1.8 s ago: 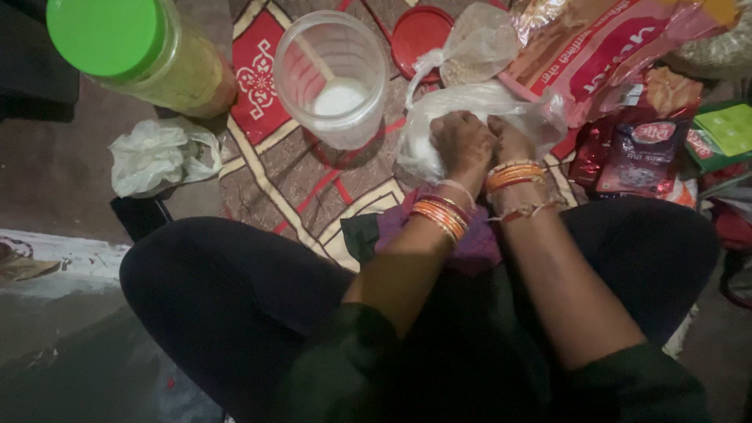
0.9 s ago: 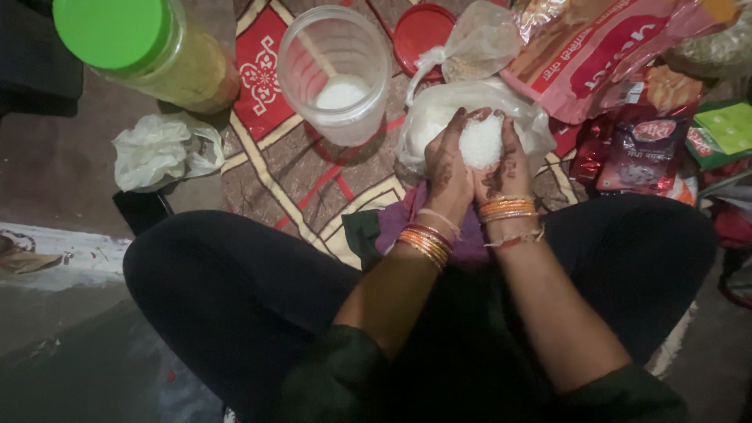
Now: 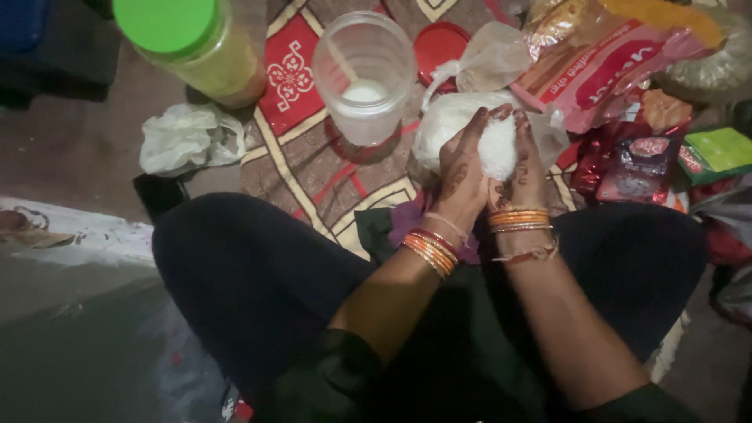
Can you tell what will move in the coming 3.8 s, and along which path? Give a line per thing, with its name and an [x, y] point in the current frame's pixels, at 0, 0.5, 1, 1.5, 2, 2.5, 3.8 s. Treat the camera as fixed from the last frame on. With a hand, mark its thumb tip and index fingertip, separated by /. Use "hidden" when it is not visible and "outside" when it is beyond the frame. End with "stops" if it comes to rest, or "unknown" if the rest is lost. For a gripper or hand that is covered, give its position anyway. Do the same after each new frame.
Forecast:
handful of white sugar: [498, 147] [424, 92] [369, 76] [380, 83] hidden hidden hidden
left hand: [483, 115]/[504, 111] [389, 52]/[408, 45] [329, 49]/[353, 43] [363, 65]/[372, 67] [361, 57]/[374, 57] [365, 27]/[391, 36] [486, 118]/[483, 120]
right hand: [523, 123]/[505, 113] [444, 59]/[425, 46] [371, 44]/[355, 48] [386, 56]/[374, 62] [377, 49]/[359, 54] [419, 38]/[389, 32] [504, 124]/[503, 126]

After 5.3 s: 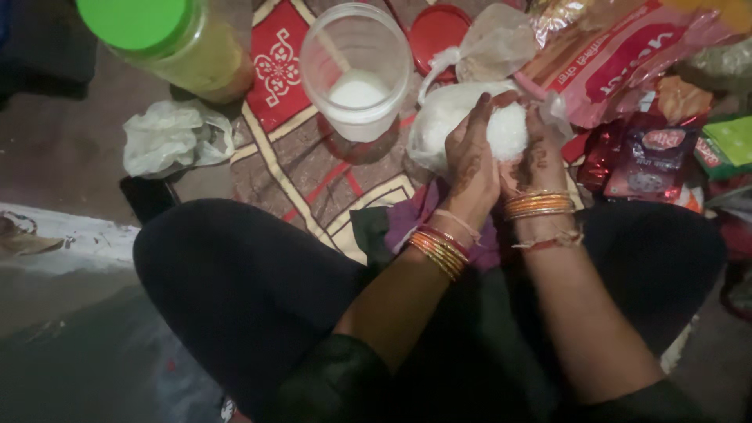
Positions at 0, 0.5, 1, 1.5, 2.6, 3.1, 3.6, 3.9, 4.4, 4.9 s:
handful of white sugar: [506, 132] [431, 77] [358, 64] hidden hidden hidden hidden hidden hidden hidden
handful of white sugar: hidden hidden hidden hidden hidden hidden hidden [495, 128] [508, 126] [504, 142]
left hand: [483, 97]/[508, 95] [386, 42]/[407, 36] [311, 44]/[331, 34] [323, 49]/[342, 55] [472, 112]/[486, 105] [491, 112]/[493, 114] [484, 108]/[485, 113] [480, 103]/[488, 110] [495, 94]/[507, 100] [493, 118]/[503, 109]
right hand: [532, 105]/[523, 97] [451, 42]/[426, 30] [362, 37]/[352, 45] [371, 54]/[365, 57] [516, 120]/[491, 104] [505, 121]/[491, 122] [508, 120]/[502, 115] [509, 109]/[502, 125] [524, 116]/[513, 112] [514, 135]/[520, 118]

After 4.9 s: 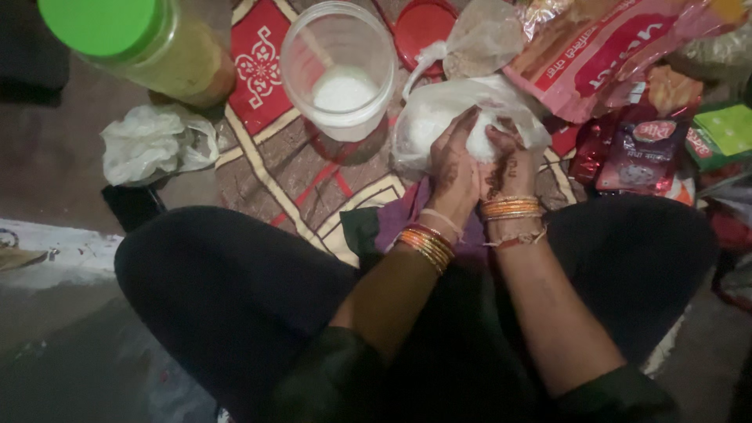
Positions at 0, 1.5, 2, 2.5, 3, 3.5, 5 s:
handful of white sugar: [483, 137] [344, 75] hidden hidden hidden hidden hidden
left hand: [469, 114]/[480, 104] [303, 45]/[318, 32] [308, 51]/[321, 47] [301, 54]/[314, 53] [364, 68]/[380, 90] [461, 136]/[477, 149] [485, 112]/[481, 117]
right hand: [493, 130]/[499, 112] [342, 43]/[328, 47] [348, 49]/[346, 55] [340, 58]/[333, 64] [430, 78]/[407, 56] [487, 149]/[476, 135] [493, 98]/[493, 93]

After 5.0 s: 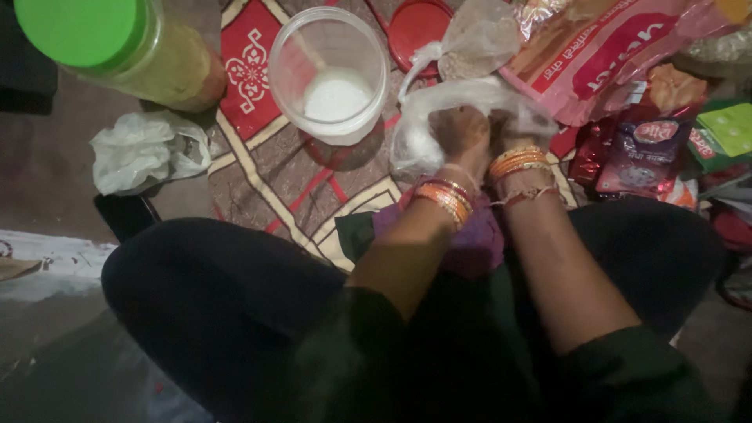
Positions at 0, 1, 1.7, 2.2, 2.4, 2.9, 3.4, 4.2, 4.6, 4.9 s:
handful of white sugar: hidden [475, 145] [476, 158] [479, 161] [472, 166] [407, 136] [332, 82] hidden hidden hidden
left hand: [482, 112]/[478, 117] [451, 121]/[470, 115] [456, 131]/[470, 131] [459, 134]/[474, 132] [450, 139]/[466, 133] [373, 108]/[384, 91] [296, 59]/[307, 49] [283, 46]/[305, 54] [304, 84]/[323, 64] [407, 142]/[417, 126]
right hand: [490, 98]/[490, 93] [499, 137]/[490, 119] [502, 145]/[495, 135] [495, 150]/[493, 133] [492, 148]/[475, 142] [416, 110]/[402, 83] [319, 55]/[308, 56] [321, 61]/[304, 54] [359, 97]/[340, 66] [446, 161]/[431, 131]

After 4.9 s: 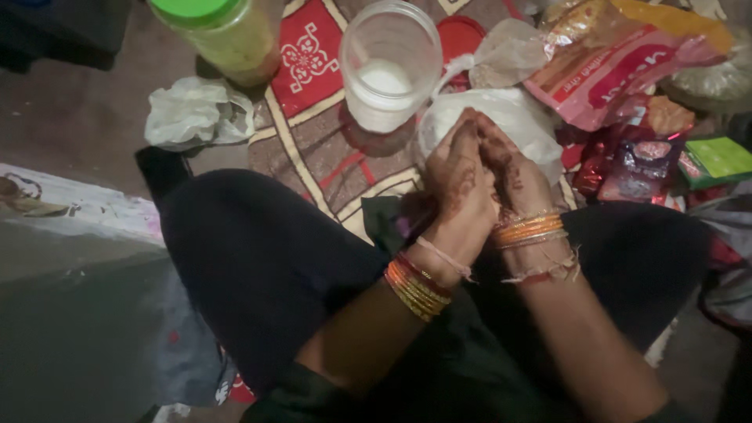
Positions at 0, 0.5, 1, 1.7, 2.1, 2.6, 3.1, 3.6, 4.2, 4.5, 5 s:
handful of white sugar: hidden hidden hidden [514, 132] [518, 131] [517, 140] [513, 123] [452, 74] [398, 61] [401, 66] hidden
left hand: [467, 120]/[475, 110] [523, 142]/[519, 138] [512, 116]/[509, 105] [506, 104]/[511, 111] [504, 106]/[516, 103] [502, 113]/[517, 110] [494, 90]/[512, 82] [417, 38]/[441, 29] [364, 32]/[377, 27] [368, 35]/[381, 37] [370, 37]/[383, 48]
right hand: [490, 147]/[477, 122] [531, 140]/[522, 136] [528, 136]/[529, 125] [525, 122]/[522, 123] [540, 120]/[529, 112] [536, 121]/[526, 113] [534, 109]/[522, 86] [475, 45]/[458, 22] [407, 37]/[390, 32] [407, 31]/[396, 42] [412, 42]/[403, 48]

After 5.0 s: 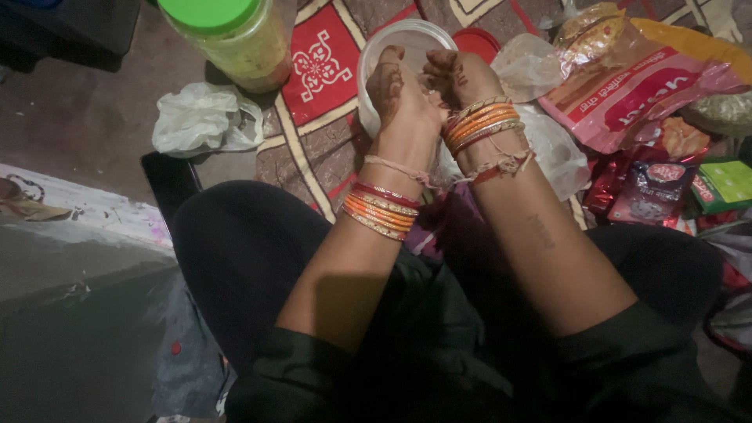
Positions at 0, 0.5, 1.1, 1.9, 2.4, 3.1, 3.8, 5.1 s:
handful of white sugar: hidden hidden hidden hidden hidden hidden [532, 153] [492, 86]
left hand: [397, 45]/[409, 57] [399, 47]/[409, 46] [489, 132]/[503, 127] [534, 135]/[528, 127] [532, 136]/[525, 130] [521, 124]/[514, 127] [516, 128]/[527, 128] [460, 53]/[478, 45]
right hand: [438, 53]/[427, 58] [449, 52]/[433, 36] [528, 154]/[517, 123] [545, 130]/[542, 121] [525, 148]/[528, 146] [524, 144]/[520, 140] [552, 144]/[541, 136] [523, 56]/[497, 41]

